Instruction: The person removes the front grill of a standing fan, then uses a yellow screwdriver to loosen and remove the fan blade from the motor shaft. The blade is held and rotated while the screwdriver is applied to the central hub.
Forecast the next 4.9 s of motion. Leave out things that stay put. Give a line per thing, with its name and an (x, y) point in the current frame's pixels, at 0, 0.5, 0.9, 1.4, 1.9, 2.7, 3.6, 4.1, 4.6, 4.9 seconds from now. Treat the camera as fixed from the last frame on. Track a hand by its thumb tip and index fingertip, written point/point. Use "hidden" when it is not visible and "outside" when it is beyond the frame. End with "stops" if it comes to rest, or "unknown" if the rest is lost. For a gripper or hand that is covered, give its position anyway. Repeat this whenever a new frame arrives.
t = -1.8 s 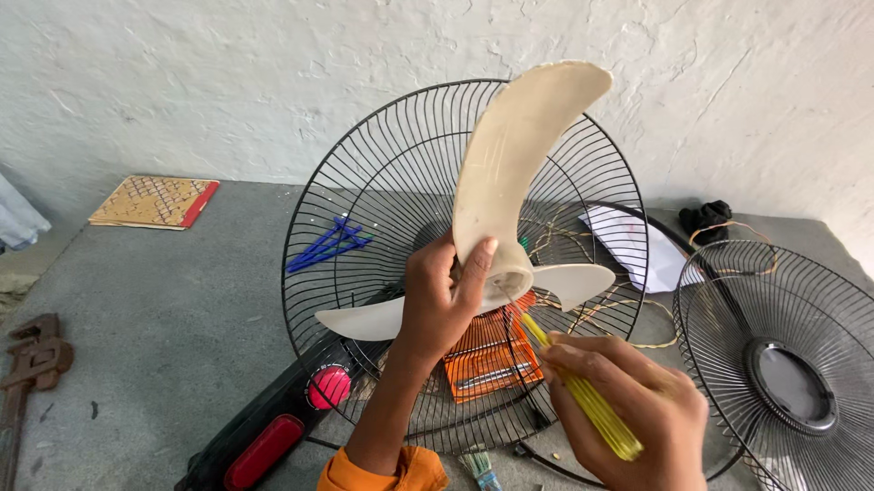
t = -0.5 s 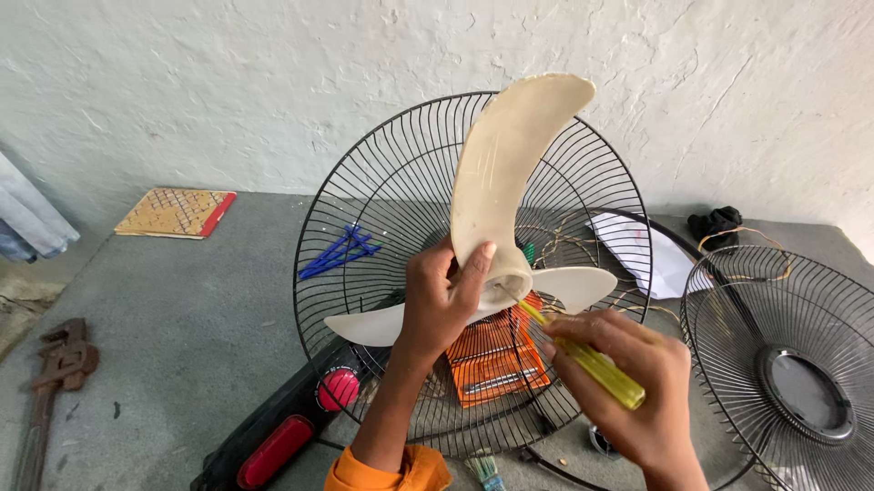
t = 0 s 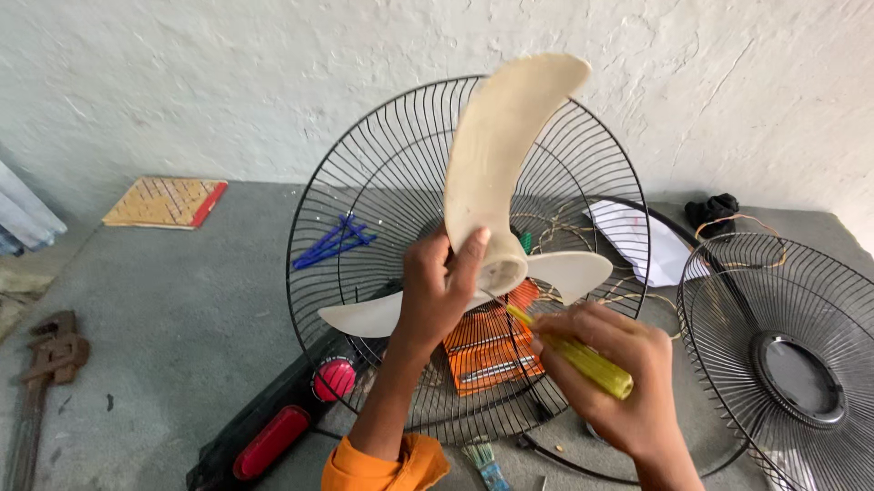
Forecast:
cream three-blade fan propeller: (500, 256) (501, 258) (501, 262) (493, 261) (500, 261) (501, 260) (509, 267) (513, 270) (508, 265) (506, 261)
yellow screwdriver: (563, 345) (579, 345) (580, 352) (560, 336) (546, 364) (540, 353) (556, 375) (563, 390) (587, 388) (573, 368)
right hand: (548, 356)/(546, 332) (556, 349)/(560, 324) (552, 350)/(558, 325) (540, 339)/(542, 319) (519, 343)/(521, 320) (519, 345)/(517, 322) (535, 358)/(536, 330) (540, 363)/(543, 334) (558, 361)/(562, 352) (553, 362)/(555, 346)

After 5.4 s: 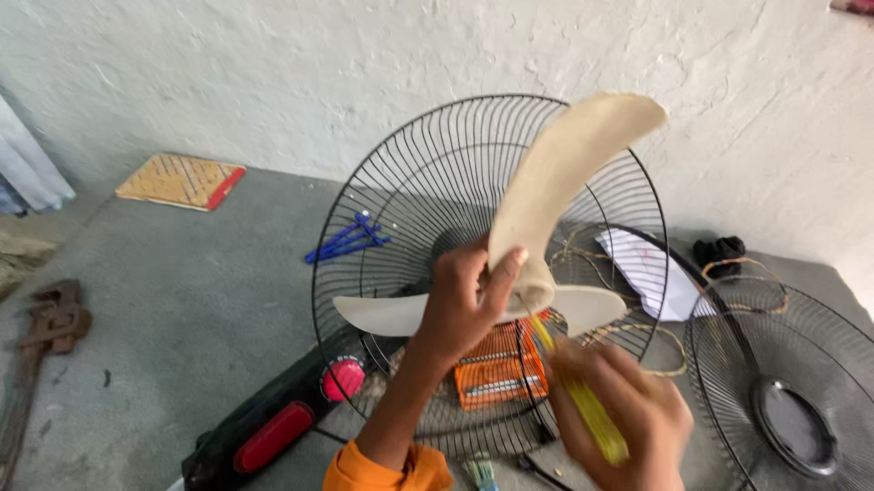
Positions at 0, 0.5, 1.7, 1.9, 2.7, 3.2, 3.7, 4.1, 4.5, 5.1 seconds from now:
cream three-blade fan propeller: (533, 277) (528, 278) (539, 315) stops
yellow screwdriver: (572, 385) (573, 407) (559, 442) (550, 412) (554, 409) (565, 443) (574, 460) (568, 450) (567, 434) (595, 417)
left hand: (521, 257)/(522, 258) (515, 257)/(510, 256) (537, 284)/(523, 281) (539, 285)/(526, 284) (546, 294)/(528, 294) (537, 286)/(528, 283) (538, 281)/(530, 277) (541, 285)/(533, 283) (544, 286)/(535, 284) (538, 279)/(528, 275)
right hand: (551, 379)/(558, 354) (556, 392)/(559, 378) (534, 414)/(535, 390) (537, 417)/(538, 394) (535, 416)/(533, 385) (543, 421)/(548, 401) (555, 434)/(562, 422) (545, 430)/(550, 410) (544, 417)/(546, 397) (553, 406)/(556, 386)

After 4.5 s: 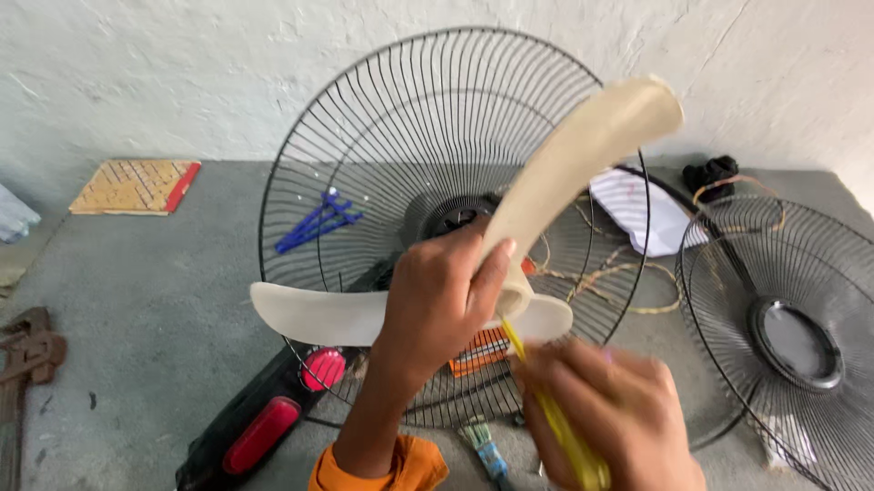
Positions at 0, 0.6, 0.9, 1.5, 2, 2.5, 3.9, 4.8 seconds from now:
cream three-blade fan propeller: (516, 282) (512, 280) (498, 271) (493, 263) (481, 264) (474, 223) (478, 192) (477, 197)
yellow screwdriver: (549, 406) (578, 386) (635, 409) (565, 353) (630, 395) (631, 400) (604, 352) (618, 347)
left hand: (511, 245)/(503, 244) (504, 238)/(494, 234) (492, 229)/(482, 235) (491, 225)/(484, 226) (468, 218)/(462, 237) (401, 202)/(421, 191) (435, 223)/(447, 205) (424, 223)/(432, 205)
right hand: (524, 389)/(522, 370) (531, 379)/(533, 357) (582, 409)/(596, 379) (535, 366)/(531, 344) (577, 400)/(588, 380) (586, 373)/(595, 357) (578, 348)/(570, 332) (583, 335)/(579, 319)

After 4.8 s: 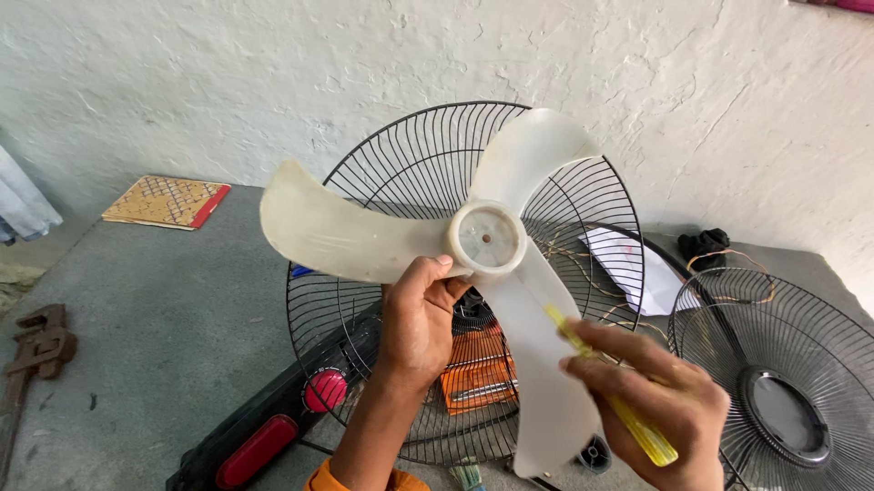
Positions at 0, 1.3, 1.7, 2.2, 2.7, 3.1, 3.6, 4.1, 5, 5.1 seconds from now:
cream three-blade fan propeller: (486, 239) (497, 263) (482, 279) (494, 296) (503, 298) (503, 271) (529, 275) (585, 328) (554, 298) (560, 299)
yellow screwdriver: (604, 382) (618, 349) (669, 411) (647, 420) (643, 411) (647, 402) (627, 409) (688, 406) (619, 425) (612, 418)
left hand: (439, 258)/(447, 243) (436, 260)/(446, 240) (430, 244)/(438, 237) (454, 253)/(463, 247) (465, 260)/(474, 254) (435, 272)/(477, 219) (476, 332)/(516, 230) (538, 411)/(583, 276) (538, 407)/(542, 261) (539, 403)/(540, 258)
right hand: (574, 369)/(570, 353) (595, 346)/(593, 330) (636, 390)/(659, 378) (624, 405)/(650, 385) (618, 376)/(634, 379) (627, 413)/(645, 375) (621, 455)/(646, 404) (655, 401)/(682, 369) (624, 465)/(640, 437) (610, 459)/(630, 430)

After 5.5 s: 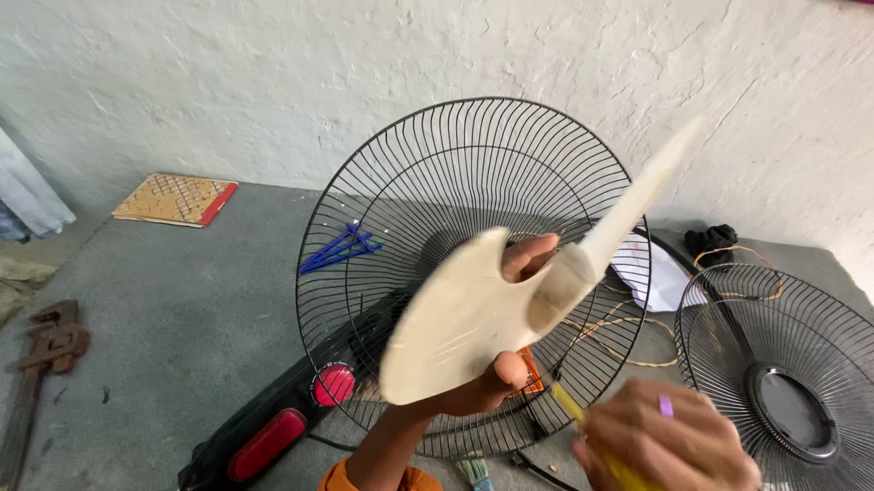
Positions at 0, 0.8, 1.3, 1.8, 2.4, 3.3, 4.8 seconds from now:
cream three-blade fan propeller: (557, 285) (569, 303) (577, 327) (557, 298) (572, 283) (650, 285) (534, 293)
yellow screwdriver: (587, 426) (617, 414) (639, 422) (682, 458) (590, 421) (768, 346) (661, 387)
left hand: (523, 390)/(543, 243) (514, 379)/(565, 260) (521, 393)/(561, 262) (507, 380)/(555, 235) (540, 397)/(547, 244) (563, 349)/(550, 304) (519, 320)/(538, 264)
right hand: (566, 424)/(584, 419) (604, 417)/(630, 398) (605, 415)/(613, 412) (624, 411)/(644, 414) (551, 363)/(597, 325) (712, 308)/(709, 286) (628, 372)/(650, 361)

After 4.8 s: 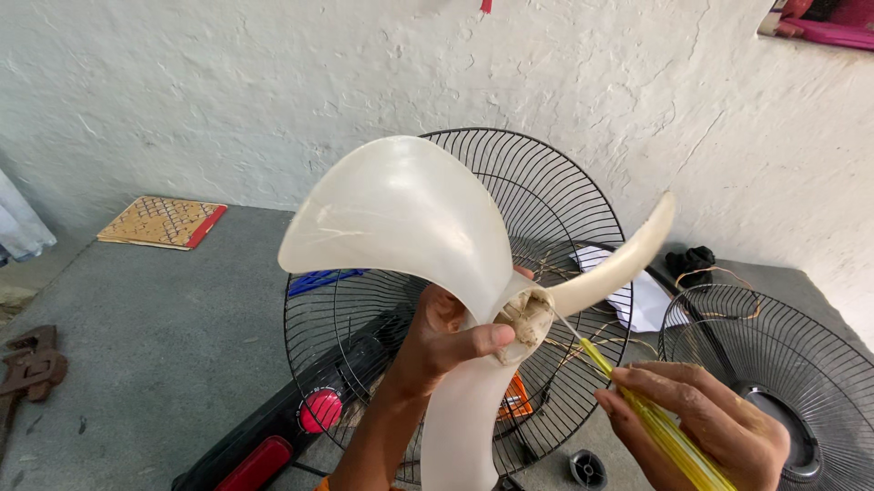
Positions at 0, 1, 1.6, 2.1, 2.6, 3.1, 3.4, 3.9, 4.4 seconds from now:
cream three-blade fan propeller: (516, 314) (522, 335) (498, 331) (495, 319) (484, 312) stops
yellow screwdriver: (639, 402) (601, 424) (628, 438) (604, 411) (580, 377) (567, 376) (555, 387) (554, 372) (549, 381)
left hand: (502, 340)/(519, 285) (517, 370)/(529, 293) (488, 361)/(505, 294) (488, 358)/(497, 278) (477, 343)/(490, 288) (475, 342)/(489, 291) (477, 344)/(490, 294) (476, 346)/(488, 285) (476, 347)/(489, 283)
right hand: (608, 388)/(628, 377) (586, 429)/(589, 430) (598, 412)/(603, 424) (579, 396)/(592, 380) (562, 378)/(553, 359) (536, 368)/(536, 348) (530, 377)/(529, 355) (527, 368)/(528, 350) (518, 369)/(520, 350)

